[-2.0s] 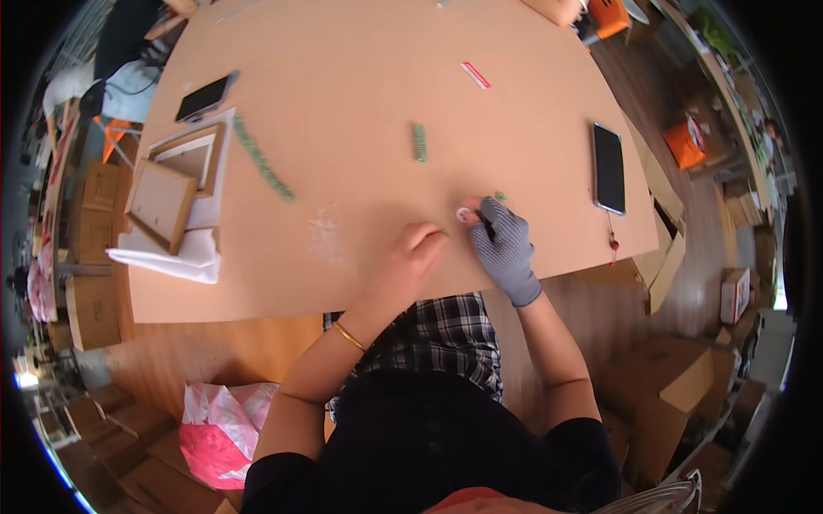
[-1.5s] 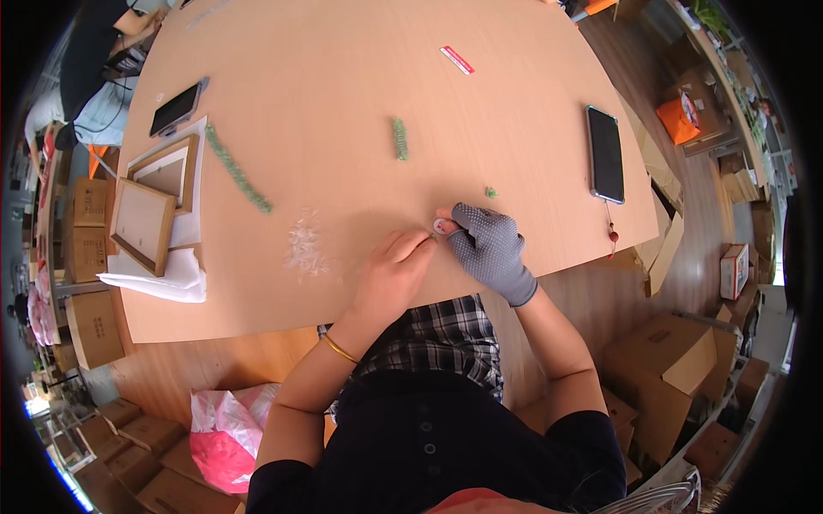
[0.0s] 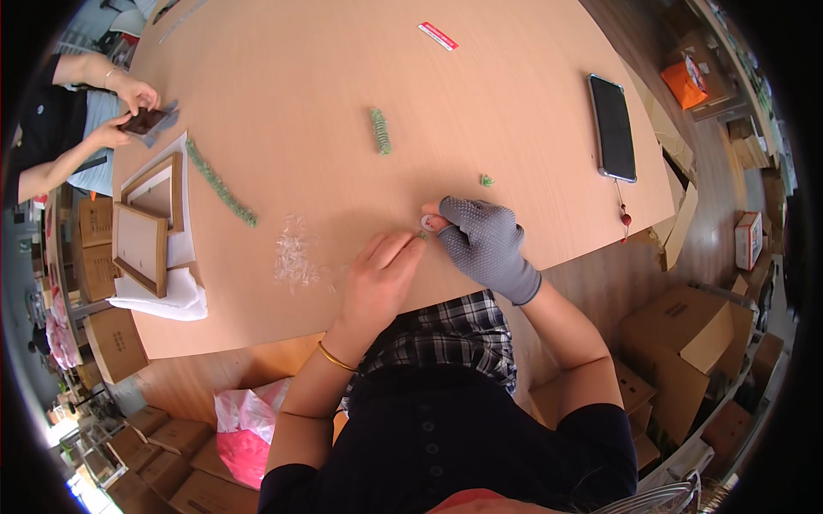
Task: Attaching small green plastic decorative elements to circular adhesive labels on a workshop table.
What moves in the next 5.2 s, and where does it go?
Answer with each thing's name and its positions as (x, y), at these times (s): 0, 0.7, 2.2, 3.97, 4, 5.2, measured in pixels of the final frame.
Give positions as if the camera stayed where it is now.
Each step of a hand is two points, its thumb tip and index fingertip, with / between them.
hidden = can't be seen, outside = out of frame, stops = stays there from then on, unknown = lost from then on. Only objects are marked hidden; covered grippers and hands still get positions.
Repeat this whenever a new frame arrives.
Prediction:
small razor blade with round white and red label: (427, 222) (425, 226) (528, 160) (462, 188) (452, 194) (420, 228)
small green plastic sprig: (422, 234) (420, 235) (483, 184) stops
left hand: (412, 258)/(419, 242) (412, 258)/(419, 242) (464, 202)/(472, 191) (405, 240)/(405, 228) (410, 240)/(409, 229) (411, 252)/(410, 248)
right hand: (428, 220)/(433, 213) (425, 222)/(430, 218) (537, 166)/(532, 152) (471, 189)/(467, 180) (461, 195)/(457, 186) (423, 225)/(428, 219)

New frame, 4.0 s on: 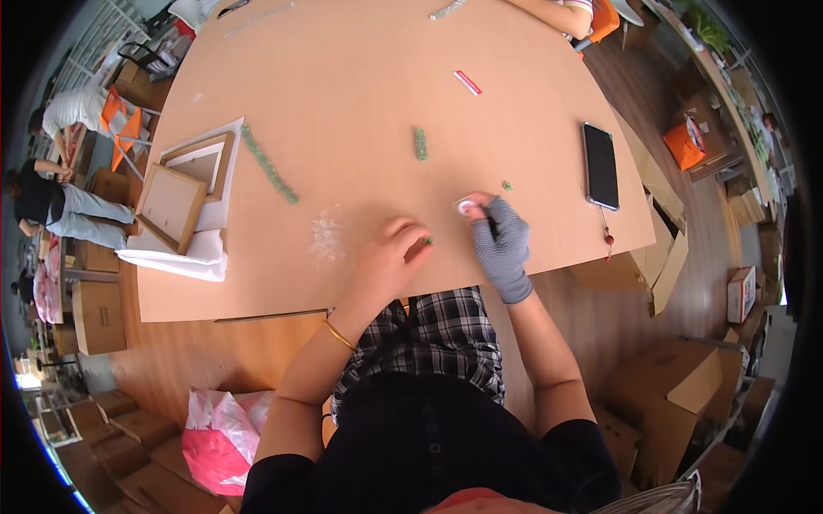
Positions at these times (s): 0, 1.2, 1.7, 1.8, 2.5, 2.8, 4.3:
small razor blade with round white and red label: (464, 206) (435, 232) stops
left hand: (424, 243)/(425, 233) (423, 253)/(424, 248) stops
right hand: (472, 207)/(469, 200) (437, 229)/(442, 225) (437, 231)/(442, 227) (437, 230)/(442, 226) (432, 230)/(435, 227) stops

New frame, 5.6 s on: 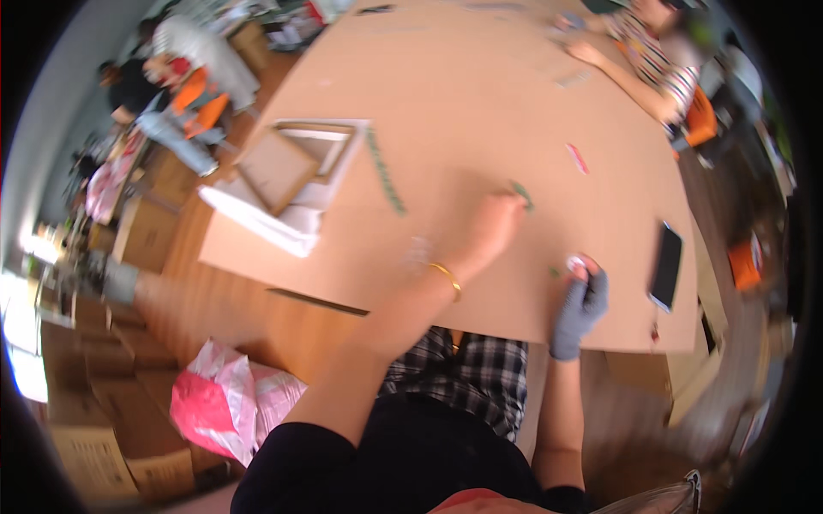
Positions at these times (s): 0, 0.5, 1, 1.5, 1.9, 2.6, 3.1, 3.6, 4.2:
small razor blade with round white and red label: (575, 263) (573, 265) (536, 281) (518, 285) (513, 291) stops
left hand: (519, 209)/(519, 208) (514, 290)/(508, 291) (512, 304)/(510, 297) (495, 314)/(499, 303) (489, 312)/(497, 303) stops
right hand: (580, 266)/(578, 259) (577, 266)/(576, 260) (540, 280)/(542, 276) (523, 284)/(524, 281) (513, 288)/(518, 281) (514, 290)/(519, 286) stops

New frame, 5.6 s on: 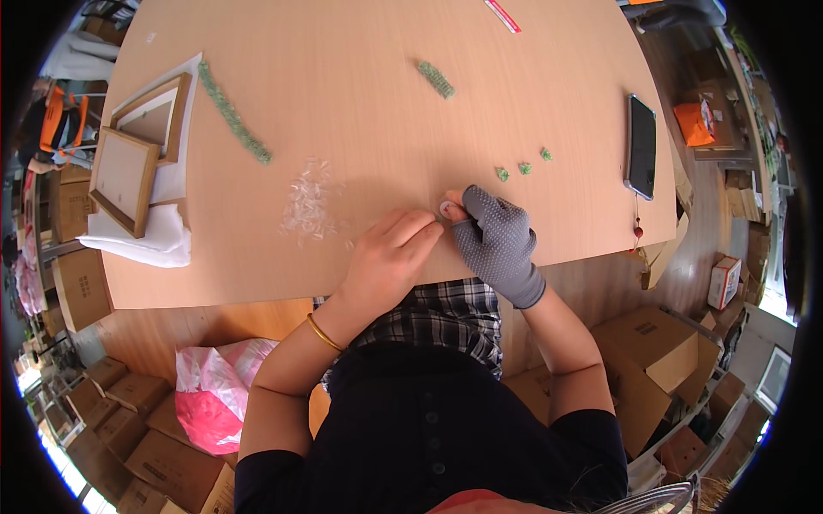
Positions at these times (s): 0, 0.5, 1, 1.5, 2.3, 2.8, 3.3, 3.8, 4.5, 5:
small razor blade with round white and red label: (446, 208) (445, 208) (445, 209) (447, 213) (448, 215) (448, 215) (514, 201) (515, 173) (523, 164) (515, 163)
short green plastic sprig strip: (435, 78) (435, 78) (435, 78) (435, 78) (435, 78) (435, 78) (435, 78) (438, 85) (459, 81) (459, 81)
small green plastic sprig: (440, 220) (439, 218) (439, 218) (440, 219) (440, 220) (440, 219) (462, 200) (482, 181) stops
left hand: (426, 241)/(435, 229) (428, 239)/(434, 230) (423, 243)/(433, 231) (419, 251)/(434, 232) (422, 248)/(435, 235) (422, 250)/(435, 232) (446, 220)/(451, 211) (448, 94)/(439, 85) (437, 159)/(434, 159) (433, 195)/(418, 184)
right hand: (447, 207)/(452, 204) (446, 205)/(450, 202) (448, 206)/(452, 203) (447, 213)/(453, 205) (451, 223)/(452, 206) (450, 216)/(453, 208) (519, 201)/(519, 186) (524, 179)/(523, 167) (533, 165)/(527, 156) (524, 165)/(518, 156)

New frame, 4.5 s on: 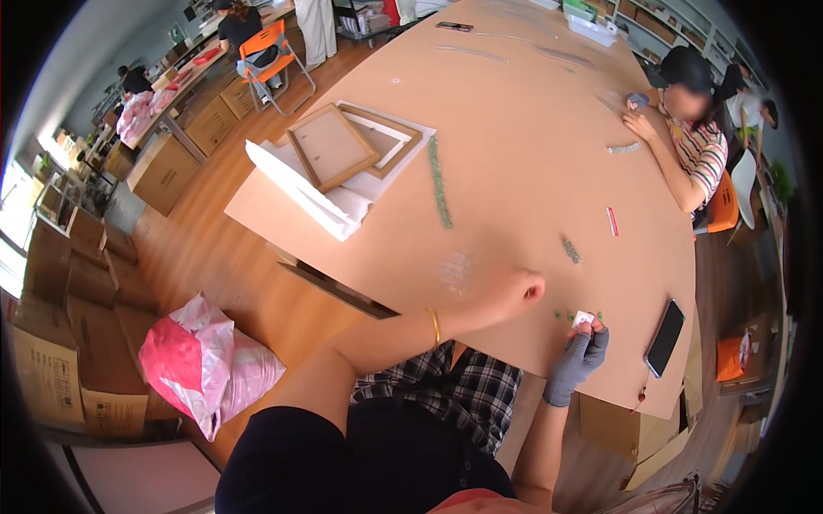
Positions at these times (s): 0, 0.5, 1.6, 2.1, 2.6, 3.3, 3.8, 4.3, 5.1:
small razor blade with round white and red label: (583, 320) (578, 318) (517, 319) stops
left hand: (535, 292)/(534, 292) (520, 315)/(515, 303) (495, 333)/(503, 326) (487, 337)/(502, 327) (492, 334)/(504, 327) stops
right hand: (589, 322)/(587, 316) (583, 320)/(582, 315) (520, 319)/(524, 314) stops

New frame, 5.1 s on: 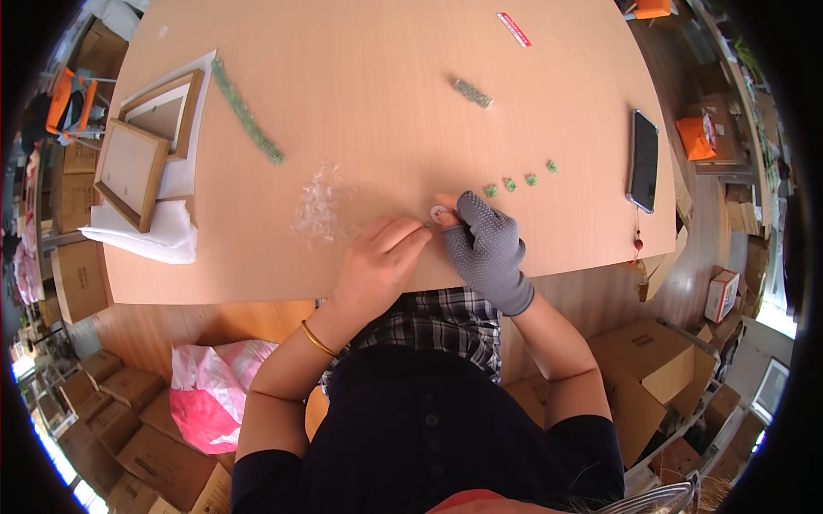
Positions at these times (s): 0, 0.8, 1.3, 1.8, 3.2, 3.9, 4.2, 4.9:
small razor blade with round white and red label: (437, 213) (434, 213) (435, 208) (451, 191) (499, 192) (450, 206) (445, 210) (443, 213)
small green plastic sprig: (427, 224) (424, 225) (424, 224) hidden hidden (511, 195) stops
left hand: (416, 244)/(424, 235) (416, 243)/(423, 235) (413, 238)/(419, 231) (409, 223)/(414, 217) (422, 204)/(423, 193) (427, 231)/(428, 219) (425, 239)/(430, 230) (431, 242)/(434, 237)
right hand: (439, 213)/(443, 204) (435, 213)/(440, 203) (433, 209)/(437, 202) (459, 193)/(464, 183) (505, 195)/(507, 183) (453, 208)/(458, 197) (450, 207)/(451, 200) (446, 212)/(450, 201)

